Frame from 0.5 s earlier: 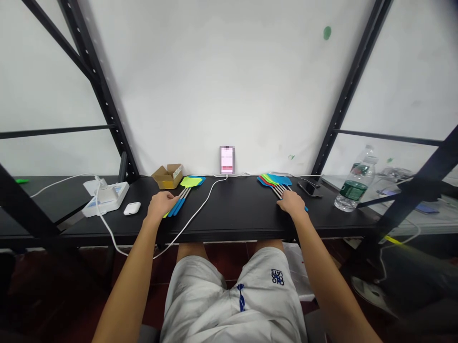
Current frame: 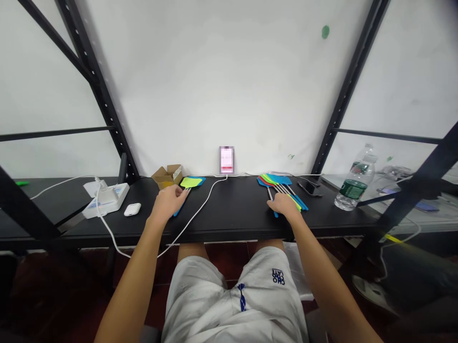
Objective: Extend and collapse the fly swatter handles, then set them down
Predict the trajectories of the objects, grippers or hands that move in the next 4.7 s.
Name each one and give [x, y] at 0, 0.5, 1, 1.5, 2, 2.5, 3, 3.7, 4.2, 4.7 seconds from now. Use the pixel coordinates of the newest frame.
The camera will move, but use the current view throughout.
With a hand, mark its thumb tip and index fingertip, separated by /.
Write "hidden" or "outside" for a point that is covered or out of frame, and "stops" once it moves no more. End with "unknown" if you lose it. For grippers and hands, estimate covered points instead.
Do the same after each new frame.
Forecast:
blue fly swatter with metal shaft: [269, 191] [262, 188] [225, 171] [246, 180] [268, 187] [268, 189] [255, 194] [250, 193] [241, 205] [237, 206]
blue handle grip: [276, 212] [277, 211] [237, 202] [229, 201] [223, 200] [219, 200] [217, 203] [212, 209] stops
left hand: [188, 192]/[184, 196] [216, 200]/[213, 203] [236, 203]/[235, 215] [233, 204]/[231, 213] [234, 208]/[233, 214] [218, 203]/[221, 193] [228, 205]/[227, 202] [232, 209]/[230, 212] [238, 216]/[239, 220] [236, 212]/[234, 218]
right hand: [270, 202]/[275, 203] [267, 198]/[272, 207] [238, 203]/[239, 203] [242, 193]/[241, 201] [263, 179]/[259, 189] [261, 183]/[259, 191] [250, 189]/[246, 199] [251, 189]/[245, 196] [244, 196]/[243, 205] [238, 200]/[239, 212]

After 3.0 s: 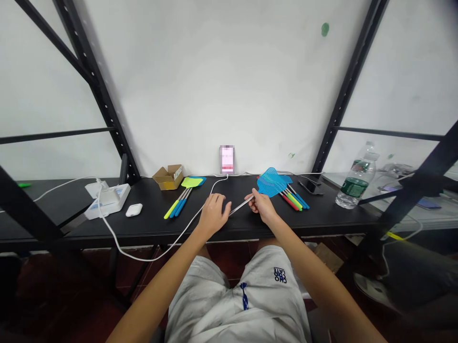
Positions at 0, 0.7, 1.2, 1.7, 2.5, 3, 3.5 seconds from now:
blue fly swatter with metal shaft: [256, 193] [251, 192] [242, 204] [238, 206] stops
left hand: [229, 205]/[228, 202] [233, 209]/[232, 211] [239, 215]/[240, 220] [238, 211]/[236, 218] stops
right hand: [251, 188]/[247, 199] [252, 188]/[246, 195] [245, 195]/[244, 204] [239, 200]/[240, 211] [240, 196]/[239, 210] stops

